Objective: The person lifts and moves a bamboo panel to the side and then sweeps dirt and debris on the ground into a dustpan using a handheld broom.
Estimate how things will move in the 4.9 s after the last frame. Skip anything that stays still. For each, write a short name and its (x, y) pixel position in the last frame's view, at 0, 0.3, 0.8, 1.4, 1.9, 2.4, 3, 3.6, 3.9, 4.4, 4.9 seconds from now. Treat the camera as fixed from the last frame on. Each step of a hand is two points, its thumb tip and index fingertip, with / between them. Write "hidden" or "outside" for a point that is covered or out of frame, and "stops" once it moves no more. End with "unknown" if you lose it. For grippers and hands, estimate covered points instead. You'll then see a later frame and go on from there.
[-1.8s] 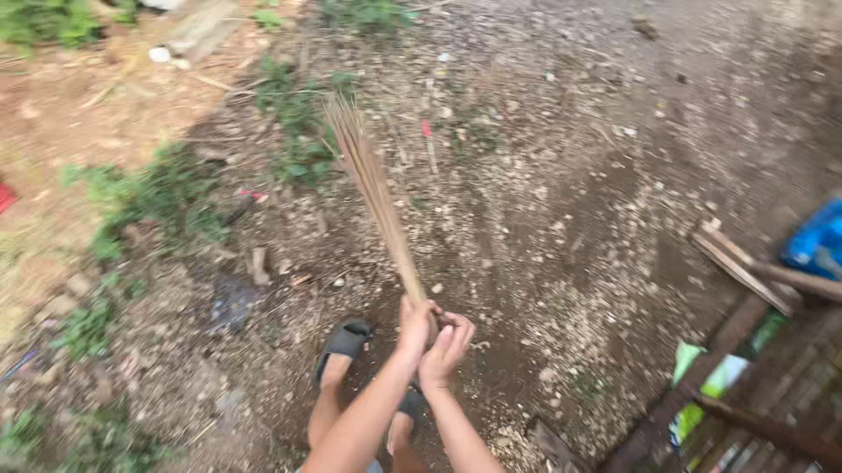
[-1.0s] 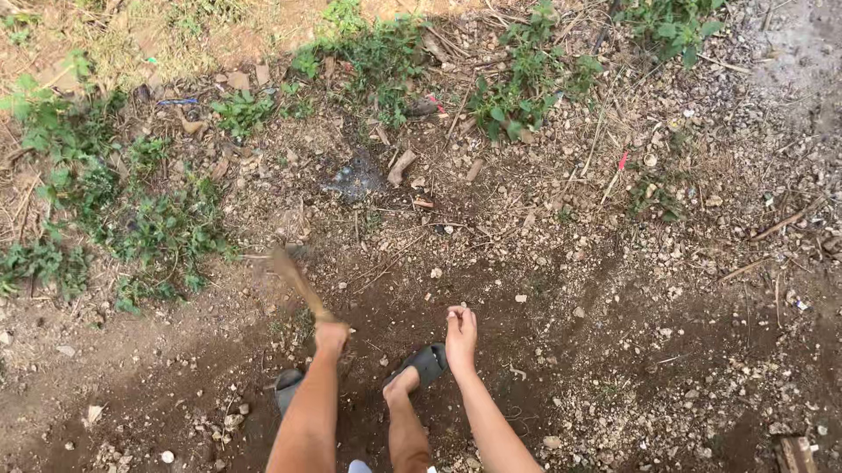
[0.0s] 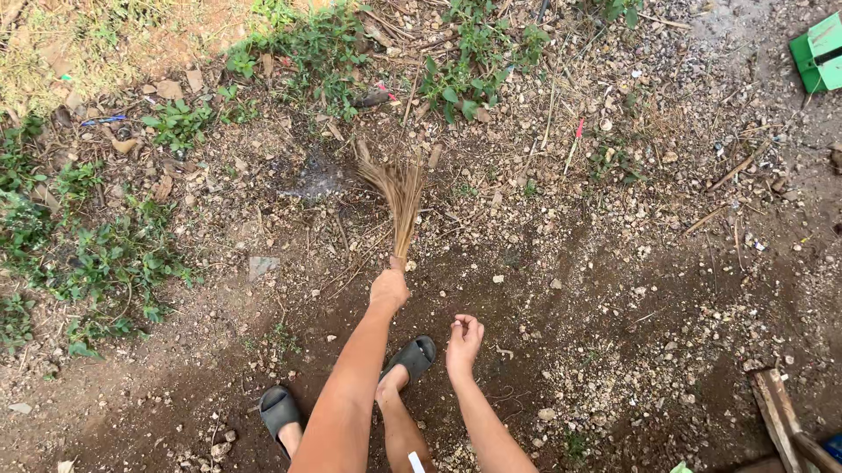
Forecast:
handheld stick broom: (401, 214) (373, 218) (425, 250) (326, 271) (542, 242) (185, 275) (251, 243) (187, 251) (69, 267) (105, 243) (171, 226)
left hand: (398, 288)/(386, 260) (363, 335)/(345, 298) (445, 314)/(434, 294) (377, 321)/(349, 306) (424, 335)/(422, 311) (226, 354)/(197, 346) (162, 337)/(180, 298) (112, 327)/(125, 299) (101, 331)/(88, 318) (140, 306)/(123, 294) (172, 282)/(174, 270)
right hand: (458, 321)/(457, 316) (461, 322)/(460, 316) (467, 317)/(468, 313) (467, 317)/(466, 311) (450, 316)/(448, 311) (312, 322)/(306, 319) (268, 320)/(260, 317) (244, 304)/(237, 301) (201, 285)/(198, 283) (157, 291)/(165, 305) (178, 272)/(170, 278)

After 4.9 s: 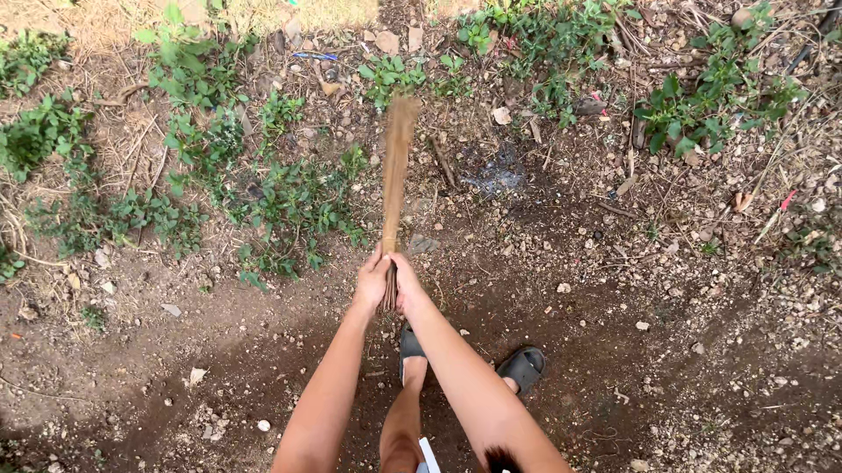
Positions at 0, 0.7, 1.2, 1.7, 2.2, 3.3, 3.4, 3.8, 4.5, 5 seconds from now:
handheld stick broom: (393, 204) (398, 223) (469, 210) (605, 282) (485, 237) (640, 221) (589, 214) (703, 232) (651, 265) (573, 244)
left hand: (386, 258)/(385, 245) (406, 276)/(399, 263) (422, 290)/(425, 271) (512, 283)/(523, 278) (477, 294)/(478, 286) (598, 272)/(599, 256) (581, 271)/(575, 255) (660, 269)/(662, 253) (651, 313)/(641, 302) (600, 308)/(593, 302)
right hand: (392, 250)/(383, 253) (410, 265)/(398, 271) (429, 285)/(418, 287) (520, 284)/(506, 272) (482, 290)/(468, 290) (599, 272)/(582, 274) (582, 271)/(566, 274) (659, 275)/(646, 267) (656, 311)/(639, 300) (602, 298)/(585, 301)

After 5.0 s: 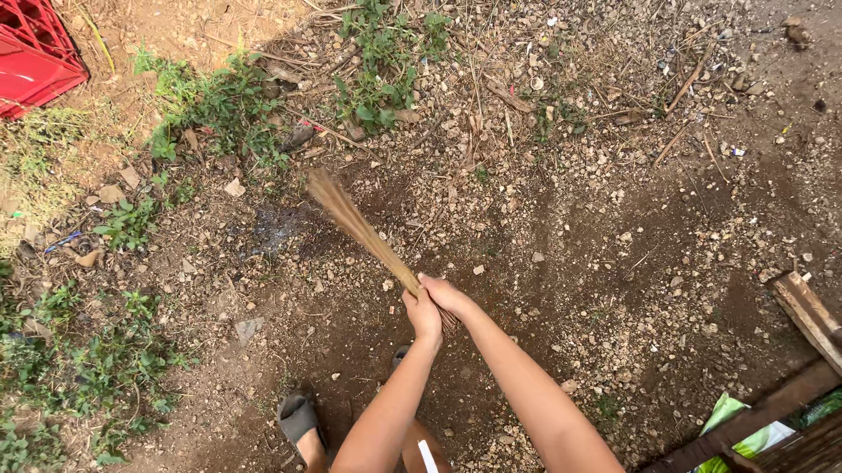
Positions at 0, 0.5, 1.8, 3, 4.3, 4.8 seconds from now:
handheld stick broom: (375, 244) (547, 180) (408, 250) (526, 238) (536, 101) (581, 123)
left hand: (420, 285)/(417, 282) (514, 258)/(519, 244) (349, 297)/(357, 271) (460, 275)/(472, 254) (505, 179)/(499, 158) (552, 176)/(551, 179)
right hand: (421, 274)/(416, 283) (524, 253)/(514, 245) (358, 297)/(363, 280) (463, 269)/(471, 265) (507, 173)/(509, 162) (593, 176)/(590, 167)

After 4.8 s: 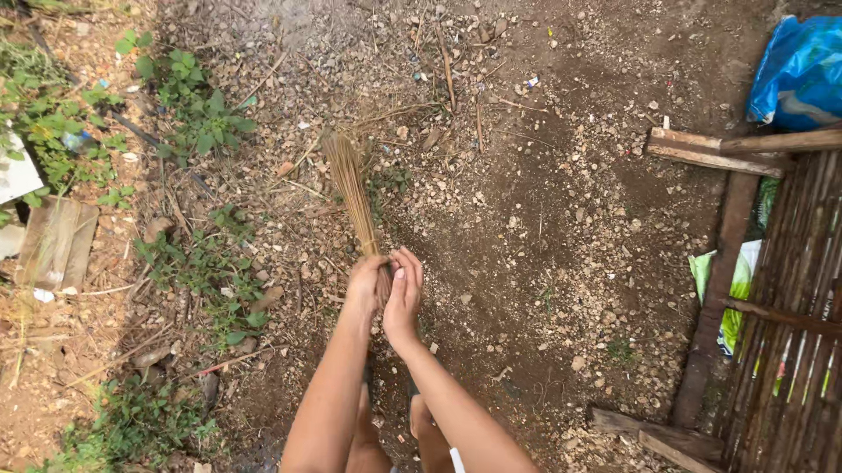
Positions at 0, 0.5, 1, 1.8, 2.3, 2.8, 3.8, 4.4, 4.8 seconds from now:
handheld stick broom: (359, 213) (428, 149) (294, 52) (325, 87) (417, 39) (512, 115) (398, 54) (413, 87) (484, 40)
left hand: (389, 256)/(391, 258) (431, 215)/(430, 215) (329, 126)/(308, 110) (317, 147)/(308, 130) (400, 111)/(396, 96) (491, 133)/(496, 135) (398, 97)/(398, 99) (407, 125)/(408, 125) (468, 98)/(474, 93)
right hand: (403, 268)/(395, 257) (422, 212)/(423, 209) (383, 167)/(385, 163) (366, 175)/(377, 175) (402, 127)/(401, 120) (491, 138)/(490, 137) (406, 96)/(401, 91) (414, 131)/(415, 133) (478, 94)/(477, 95)

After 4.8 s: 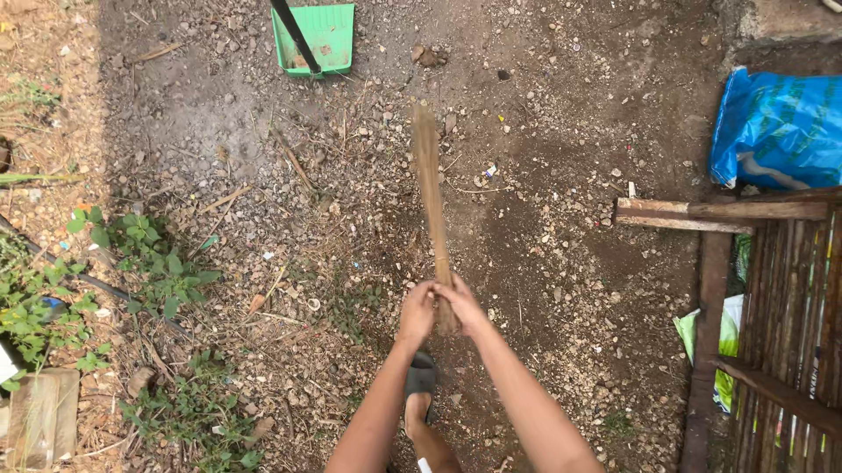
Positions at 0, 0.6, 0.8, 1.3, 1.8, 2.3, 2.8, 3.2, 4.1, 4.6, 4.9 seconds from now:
handheld stick broom: (434, 217) (431, 188) (362, 175) (441, 210) (312, 216) (178, 305) (179, 383) (517, 442) outside outside outside
left hand: (429, 291)/(434, 280) (372, 213)/(366, 201) (342, 215)/(332, 203) (298, 297)/(285, 291) (279, 300)/(273, 292) (219, 333)/(241, 313) (223, 427)/(230, 389) outside outside outside outside
right hand: (439, 283)/(438, 273) (420, 228)/(422, 221) (402, 239)/(405, 217) (419, 250)/(424, 243) (341, 307)/(350, 265) (227, 464)/(262, 378) outside outside outside outside outside

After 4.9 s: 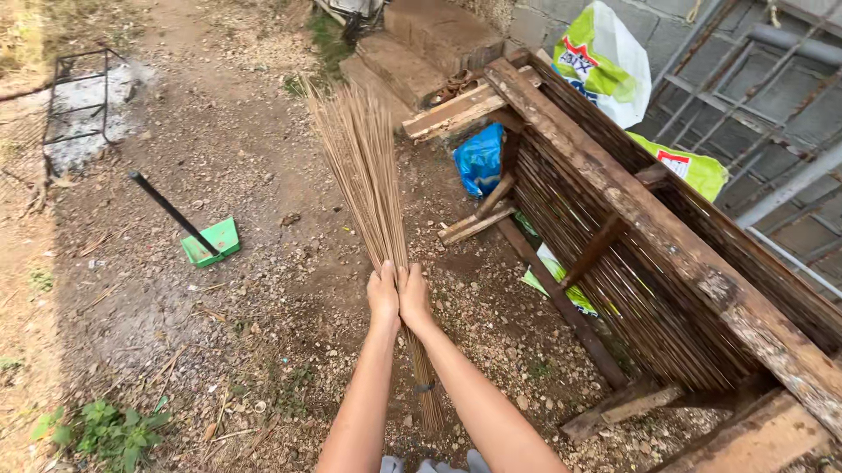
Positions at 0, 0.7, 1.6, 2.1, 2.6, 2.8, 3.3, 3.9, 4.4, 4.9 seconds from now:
handheld stick broom: (387, 243) (388, 238) (365, 241) (390, 230) (417, 231) (426, 216) (422, 246) (367, 213) (302, 187) (273, 185)
left hand: (383, 263)/(393, 267) (367, 278)/(375, 280) (368, 277)/(387, 273) (378, 266)/(398, 265) (398, 260)/(415, 264) (413, 253)/(422, 259) (389, 250)/(397, 253) (376, 280)/(374, 271) (353, 249)/(346, 239) (362, 256)/(353, 249)
right hand: (402, 269)/(405, 274) (406, 267)/(403, 271) (392, 276)/(389, 278) (411, 273)/(407, 271) (427, 273)/(428, 271) (430, 267)/(442, 259) (444, 256)/(448, 257) (394, 244)/(395, 241) (401, 285)/(375, 297) (391, 295)/(372, 296)

